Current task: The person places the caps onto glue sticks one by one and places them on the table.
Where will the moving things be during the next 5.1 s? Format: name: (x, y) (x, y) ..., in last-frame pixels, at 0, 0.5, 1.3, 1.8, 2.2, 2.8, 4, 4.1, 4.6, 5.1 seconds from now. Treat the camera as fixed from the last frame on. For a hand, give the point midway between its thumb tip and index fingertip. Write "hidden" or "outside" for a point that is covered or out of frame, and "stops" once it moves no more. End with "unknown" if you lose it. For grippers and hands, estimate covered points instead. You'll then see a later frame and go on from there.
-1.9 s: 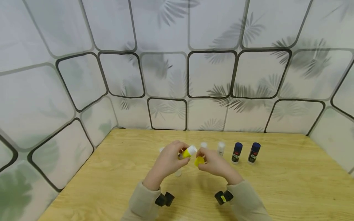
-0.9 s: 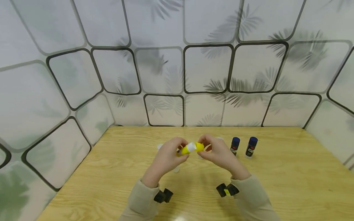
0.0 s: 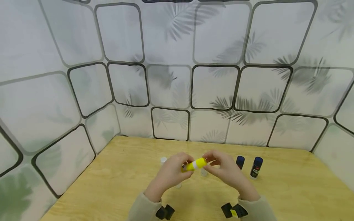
yellow glue stick: (189, 167) (190, 167) (190, 167) (191, 166) (191, 164) (190, 157) (195, 153) stops
yellow cap: (201, 162) (201, 162) (201, 163) (201, 162) (203, 161) (205, 155) (212, 151) stops
left hand: (193, 168) (194, 167) (195, 167) (195, 166) (196, 165) (190, 158) stops
right hand: (202, 161) (202, 162) (201, 163) (202, 163) (204, 161) (206, 156) (213, 152) stops

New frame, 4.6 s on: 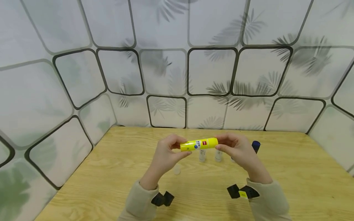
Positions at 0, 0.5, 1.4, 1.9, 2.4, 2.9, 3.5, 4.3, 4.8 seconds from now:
yellow glue stick: (196, 145) (197, 144) (199, 145) (199, 145) (198, 146) (197, 151) (198, 153) (188, 145) (189, 143)
yellow cap: (213, 142) (214, 141) (215, 140) (215, 140) (215, 140) (211, 143) (208, 144) (192, 136) (191, 134)
left hand: (190, 148) (190, 147) (192, 148) (193, 149) (193, 150) (198, 153) (200, 154) (189, 146) (191, 143)
right hand: (214, 142) (215, 140) (217, 139) (216, 139) (216, 140) (213, 143) (209, 144) (225, 148) (225, 152)

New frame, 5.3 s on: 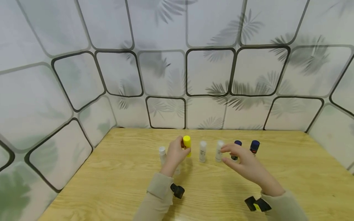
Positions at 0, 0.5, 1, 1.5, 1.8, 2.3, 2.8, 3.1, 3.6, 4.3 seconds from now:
left hand: (189, 145) (186, 149) (186, 151) (186, 151) (186, 151) (187, 145) (197, 144) (200, 147) (189, 149) (167, 149)

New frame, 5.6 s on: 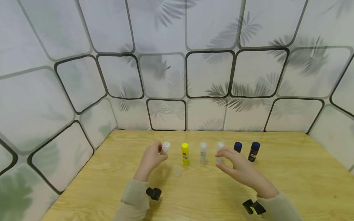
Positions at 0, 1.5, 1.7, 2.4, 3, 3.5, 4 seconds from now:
white glue stick: (165, 149) (168, 143) (169, 142) stops
clear plastic cap: (178, 172) (178, 172) (178, 172) (178, 172) (178, 179) (181, 178) (181, 174)
left hand: (165, 153) (170, 145) stops
right hand: (215, 160) (179, 164) (174, 169) (174, 180) (177, 182) (180, 181) (179, 175)

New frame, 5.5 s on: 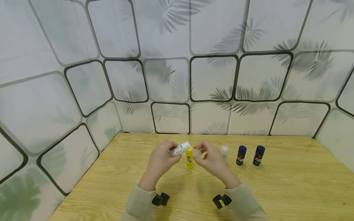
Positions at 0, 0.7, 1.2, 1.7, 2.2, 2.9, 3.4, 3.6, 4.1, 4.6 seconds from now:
white glue stick: (180, 149) (184, 151) (185, 154) (187, 154) (188, 155) (189, 155) (190, 155) (191, 155) (193, 156) (181, 149)
clear plastic cap: (196, 153) (199, 152) (198, 151) (198, 151) (197, 153) (198, 153) (198, 151) (198, 151) (198, 151) (185, 144)
left hand: (179, 152) (182, 154) (184, 155) (186, 155) (187, 156) (189, 156) (190, 156) (191, 156) (192, 158) (182, 152)
right hand: (195, 154) (196, 152) (197, 151) (198, 151) (198, 152) (198, 152) (199, 149) (199, 149) (199, 148) (205, 148)

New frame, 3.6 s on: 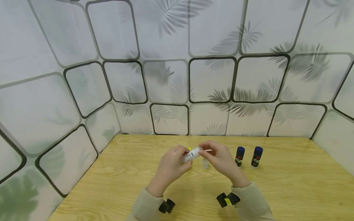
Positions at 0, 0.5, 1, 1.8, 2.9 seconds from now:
white glue stick: (190, 156) (191, 157) (180, 150) (171, 153) (168, 158)
clear plastic cap: (197, 151) (197, 151) (184, 145) (170, 148) (167, 151)
left hand: (190, 157) (191, 158) (181, 153) (172, 155) (169, 159)
right hand: (198, 149) (198, 149) (204, 149) (219, 157) (214, 163)

